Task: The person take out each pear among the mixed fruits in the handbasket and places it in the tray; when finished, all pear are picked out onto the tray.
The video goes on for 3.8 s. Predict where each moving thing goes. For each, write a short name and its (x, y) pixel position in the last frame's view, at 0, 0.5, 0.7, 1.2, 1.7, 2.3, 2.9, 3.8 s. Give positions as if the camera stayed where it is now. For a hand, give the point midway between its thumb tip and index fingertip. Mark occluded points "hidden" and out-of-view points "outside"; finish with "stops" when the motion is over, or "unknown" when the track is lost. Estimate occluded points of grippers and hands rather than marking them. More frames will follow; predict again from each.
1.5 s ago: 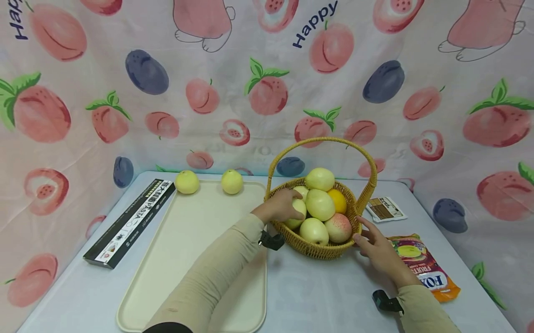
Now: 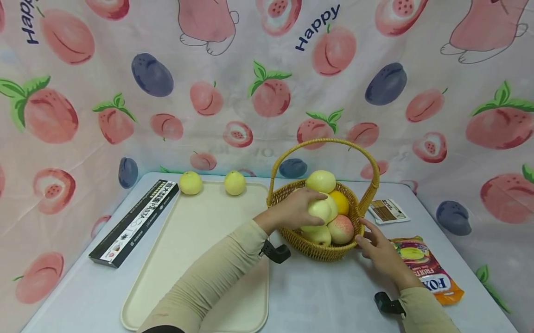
pale yellow-green pear: (318, 212) (316, 213) (317, 214) (316, 213) (315, 213) (306, 214) (292, 217) (293, 219)
left hand: (326, 209) (326, 210) (326, 213) (321, 212) (321, 212) (313, 210) (299, 213) (301, 217)

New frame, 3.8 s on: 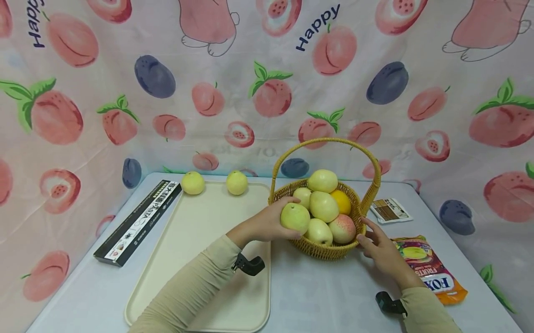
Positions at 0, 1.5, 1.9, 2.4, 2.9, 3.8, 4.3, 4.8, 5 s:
pale yellow-green pear: (295, 218) (247, 204) (228, 200) (205, 199) (193, 201) (185, 202) (186, 201) stops
left hand: (302, 216) (250, 202) (232, 197) (209, 196) (196, 197) (186, 197) (186, 195) stops

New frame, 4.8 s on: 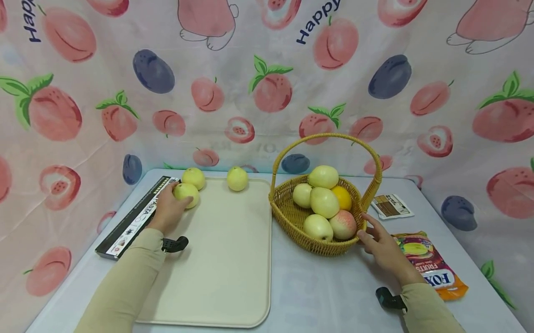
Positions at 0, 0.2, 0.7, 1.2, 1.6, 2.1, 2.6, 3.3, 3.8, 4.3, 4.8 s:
left hand: (186, 189) (186, 188) (187, 186) (186, 186) (190, 182) (217, 183) (249, 195) (291, 205) (307, 202) (314, 195) (317, 189)

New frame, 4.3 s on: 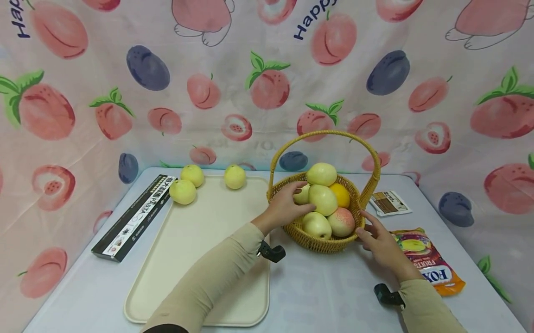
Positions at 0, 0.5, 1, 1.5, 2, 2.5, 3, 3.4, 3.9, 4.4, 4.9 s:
pale yellow-green pear: (322, 200) (322, 200) (322, 200) (320, 199) (320, 200) (320, 200) (320, 199) (319, 197) (315, 201) (301, 214) (282, 219)
left hand: (312, 193) (315, 187) (320, 189) (321, 189) (322, 192) (322, 193) (321, 194) (321, 193) (318, 197) (303, 209) (283, 214)

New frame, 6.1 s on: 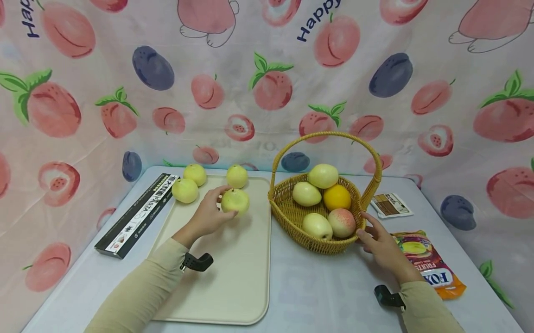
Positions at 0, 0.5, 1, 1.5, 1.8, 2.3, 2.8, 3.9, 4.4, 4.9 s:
pale yellow-green pear: (235, 203) (229, 197) (228, 199) (229, 195) (231, 194) stops
left hand: (236, 199) (230, 195) (230, 194) (231, 191) (232, 189) (234, 187) (234, 188) (240, 183) (265, 200) (289, 208)

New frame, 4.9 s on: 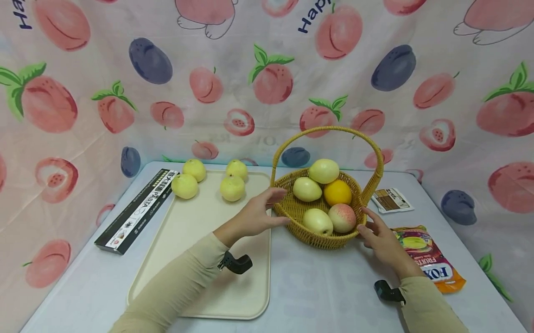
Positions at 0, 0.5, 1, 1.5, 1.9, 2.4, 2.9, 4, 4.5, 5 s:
left hand: (290, 205) (310, 204) (320, 203) (323, 203) (324, 206) (323, 207) (323, 210) (325, 216) (326, 218) (329, 221)

